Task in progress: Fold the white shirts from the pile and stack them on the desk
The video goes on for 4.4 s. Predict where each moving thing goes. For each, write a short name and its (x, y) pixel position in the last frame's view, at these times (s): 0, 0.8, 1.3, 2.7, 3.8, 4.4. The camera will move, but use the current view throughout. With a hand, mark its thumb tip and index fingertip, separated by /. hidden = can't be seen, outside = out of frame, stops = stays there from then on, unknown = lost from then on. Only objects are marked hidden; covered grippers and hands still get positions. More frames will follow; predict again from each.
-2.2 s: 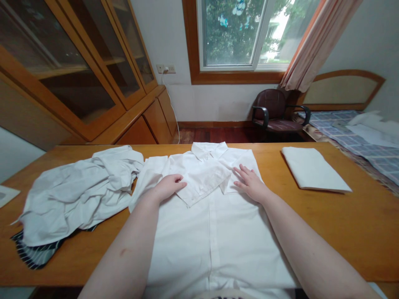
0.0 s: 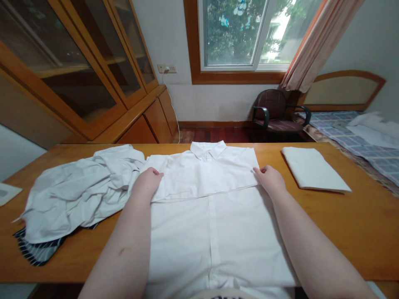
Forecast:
left hand: (162, 174)/(158, 176) (162, 177)/(159, 179) (163, 171)/(158, 169) (192, 179)/(189, 170) (199, 188)/(196, 171) unknown
right hand: (256, 168)/(260, 172) (251, 169)/(250, 165) (243, 178)/(245, 166) (250, 186)/(238, 176) (266, 176)/(262, 171) (264, 183)/(263, 175)

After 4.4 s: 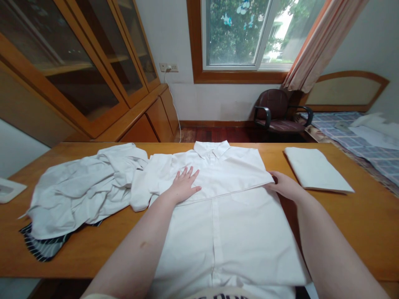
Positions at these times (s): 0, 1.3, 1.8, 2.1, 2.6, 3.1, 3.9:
right hand: (266, 183)/(265, 175) (253, 152)/(256, 154) (254, 154)/(257, 157) (257, 154)/(259, 160) (263, 174)/(264, 172) (267, 178)/(269, 183) (270, 181)/(276, 186)

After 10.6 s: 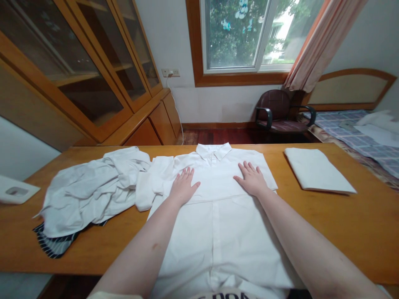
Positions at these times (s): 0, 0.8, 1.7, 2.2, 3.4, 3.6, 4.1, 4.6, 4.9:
left hand: (199, 182)/(193, 170) (143, 177)/(138, 174) (170, 169)/(169, 165) (167, 170)/(165, 161) (170, 176)/(167, 174) (165, 180)/(161, 178) (165, 181)/(161, 183) (159, 166)/(155, 160) (168, 171)/(168, 169)

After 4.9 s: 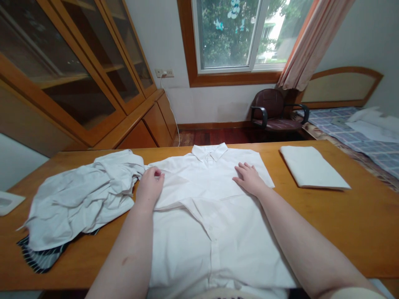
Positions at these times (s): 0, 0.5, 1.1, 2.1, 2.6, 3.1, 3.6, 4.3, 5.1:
left hand: (163, 174)/(163, 172) (175, 180)/(173, 172) (158, 171)/(159, 168) (161, 179)/(161, 178) (163, 182)/(158, 175) (162, 162)/(163, 164) (173, 163)/(172, 161) (168, 157)/(172, 153) (162, 164)/(165, 158)
right hand: (234, 178)/(235, 169) (227, 211)/(231, 209) (237, 181)/(240, 184) (246, 177)/(252, 183) stops

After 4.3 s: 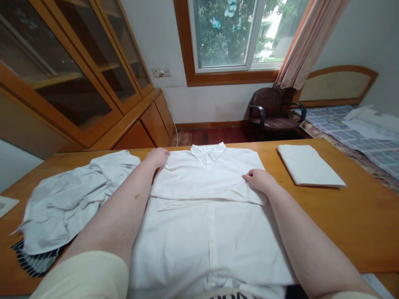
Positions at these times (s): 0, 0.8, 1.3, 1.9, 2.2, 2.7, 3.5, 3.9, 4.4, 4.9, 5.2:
left hand: (166, 157)/(169, 153) (160, 165)/(162, 159) (155, 161)/(156, 158) (180, 169)/(175, 161) (170, 165)/(160, 159) (157, 164)/(155, 161) (159, 162)/(158, 157) (171, 166)/(162, 160) (163, 161)/(161, 159) (154, 193)/(154, 182) (153, 190)/(154, 178)

